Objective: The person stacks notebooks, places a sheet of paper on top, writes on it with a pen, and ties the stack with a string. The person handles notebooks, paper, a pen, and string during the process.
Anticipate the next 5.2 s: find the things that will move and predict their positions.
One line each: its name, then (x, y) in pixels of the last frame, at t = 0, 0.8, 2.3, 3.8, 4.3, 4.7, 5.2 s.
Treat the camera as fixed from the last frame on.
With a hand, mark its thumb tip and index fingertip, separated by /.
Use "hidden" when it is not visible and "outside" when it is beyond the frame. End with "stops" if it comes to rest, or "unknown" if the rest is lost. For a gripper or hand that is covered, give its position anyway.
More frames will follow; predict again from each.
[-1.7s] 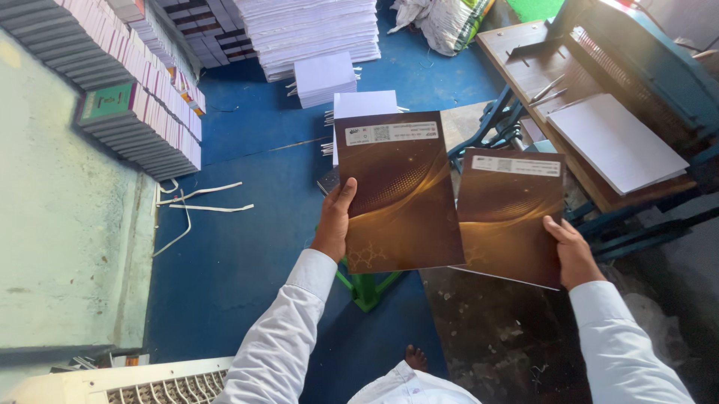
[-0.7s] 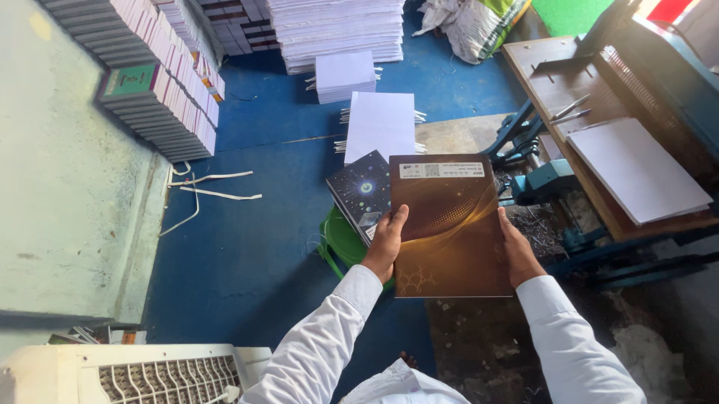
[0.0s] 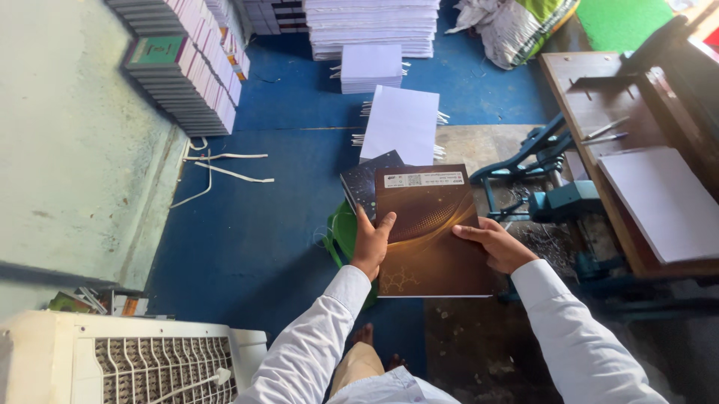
brown notebooks with gold pattern: (431, 230) (390, 150) (394, 157) (383, 186) stops
left hand: (391, 212)/(363, 201) (358, 166)/(349, 150) (358, 170)/(354, 157) (361, 190)/(349, 192) (360, 192)/(348, 195) stops
right hand: (457, 227)/(450, 226) (410, 168)/(411, 151) (415, 167)/(413, 160) (405, 179)/(408, 179) stops

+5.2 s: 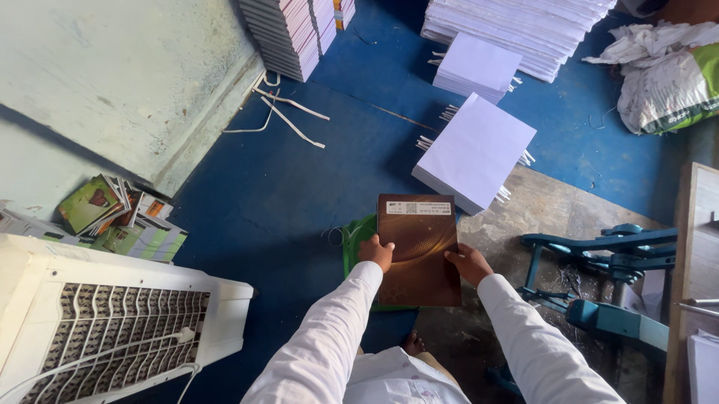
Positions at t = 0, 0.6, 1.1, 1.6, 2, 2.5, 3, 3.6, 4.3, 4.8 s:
left hand: (393, 244)/(376, 236) (402, 255)/(394, 261) (382, 242)/(389, 249) (382, 248)/(377, 252) (369, 244)/(370, 249) (401, 266)/(388, 263) (366, 248)/(369, 255) (362, 253)/(387, 264) (368, 246)/(390, 256) (362, 251)/(394, 266)
right hand: (447, 253)/(448, 249) (467, 235)/(440, 255) (486, 239)/(446, 257) (472, 242)/(434, 261) (473, 240)/(436, 258) (444, 260)/(438, 267) (443, 250)/(435, 261) (457, 247)/(433, 258) (464, 239)/(441, 250) (467, 241)/(449, 253)

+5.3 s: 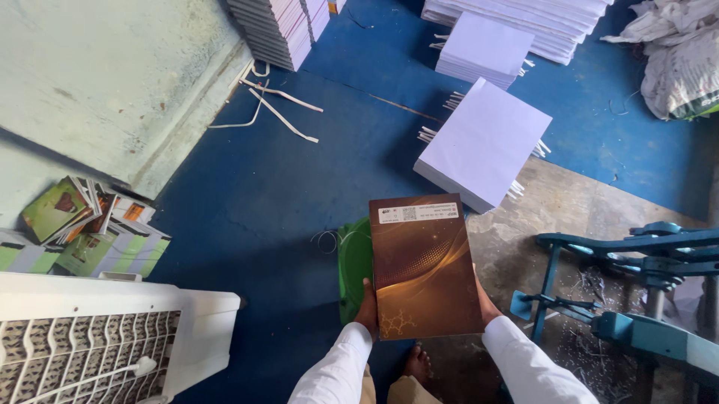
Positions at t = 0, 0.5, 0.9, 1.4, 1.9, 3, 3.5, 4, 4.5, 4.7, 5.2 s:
left hand: (364, 281)/(389, 286) (364, 273)/(391, 281) (364, 205)/(390, 213) (369, 190)/(394, 203) (362, 193)/(395, 206) (401, 283)/(394, 274) (404, 288)/(352, 255) (525, 300)/(505, 261) (673, 390)/(645, 341) outside/(664, 355) outside/(686, 366)
right hand: (471, 264)/(440, 273) (473, 262)/(443, 266) (479, 206)/(450, 216) (474, 189)/(452, 208) (472, 186)/(444, 210) (443, 282)/(439, 283) (444, 294)/(459, 297) (586, 334)/(600, 319) outside outside outside

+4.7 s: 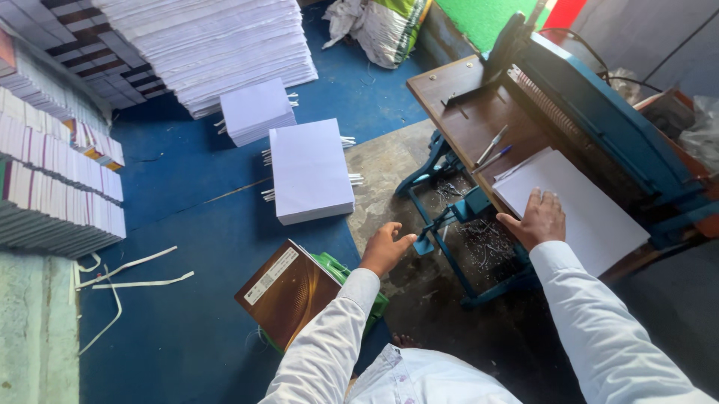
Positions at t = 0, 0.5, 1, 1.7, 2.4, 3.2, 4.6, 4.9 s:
white sheet of paper: (571, 213) (570, 208) (575, 208) (555, 187) (381, 208) (268, 289) (276, 293) (273, 293)
left hand: (414, 236)/(397, 224) (423, 230)/(408, 220) (432, 229)/(417, 220) (437, 219)/(434, 223) (348, 221)/(345, 222) (247, 316)/(240, 315) (250, 332)/(226, 334) (245, 328)/(231, 322)
right hand: (499, 216)/(539, 186) (524, 214)/(529, 214) (536, 202)/(541, 205) (522, 187)/(523, 187) (380, 256)/(370, 253) (298, 289)/(296, 271) (299, 279)/(300, 263) (300, 278)/(302, 263)

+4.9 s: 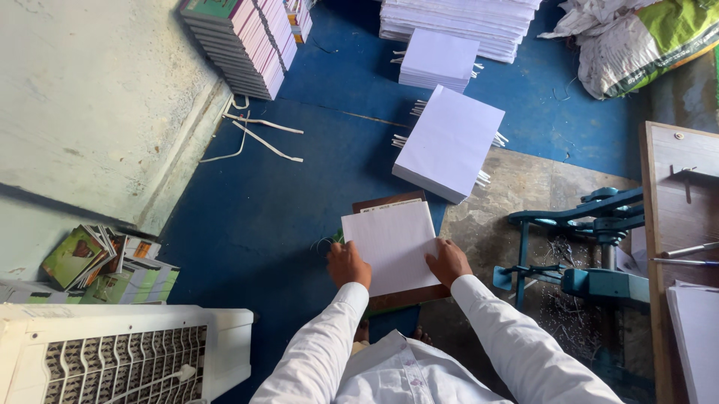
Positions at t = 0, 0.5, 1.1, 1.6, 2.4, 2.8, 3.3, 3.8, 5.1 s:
pen with blue cap: (688, 261) (688, 261) (688, 261) (688, 261) (659, 267) (678, 267) (675, 269) outside (424, 261)
left hand: (360, 261)/(352, 248) (376, 257)/(363, 256) (376, 257)/(362, 256) (374, 259)/(358, 259) (373, 259)/(358, 260) (373, 258)/(357, 258) (373, 259)/(346, 242) (380, 273)/(353, 259) (393, 274)/(359, 249)
right hand: (428, 255)/(436, 242) (427, 257)/(436, 243) (424, 259)/(433, 243) (516, 228)/(520, 223) (674, 262)/(677, 273) (673, 266)/(672, 272) (672, 261)/(673, 273) (701, 248)/(695, 248) (421, 262)/(425, 244)

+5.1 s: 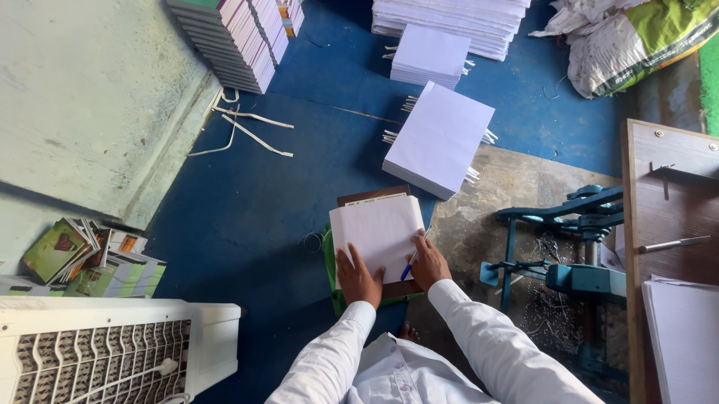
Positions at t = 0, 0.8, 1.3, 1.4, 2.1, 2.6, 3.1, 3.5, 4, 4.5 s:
pen with blue cap: (415, 256) (412, 256) (413, 256) (414, 257) (389, 239) (384, 237) (388, 245) (389, 245) (391, 249) (393, 241)
left hand: (382, 269)/(349, 243) (360, 275)/(336, 264) (362, 250)/(345, 236) (359, 253)/(344, 234) (362, 254)/(356, 227) stops
right hand: (410, 256)/(415, 238) (409, 255)/(413, 239) (409, 257)/(412, 241) (410, 256)/(413, 241) (379, 228)/(375, 222) (372, 231)/(374, 231) (374, 236)/(378, 235) (377, 235)/(382, 234) (380, 242)/(384, 241) (381, 233)/(386, 232)

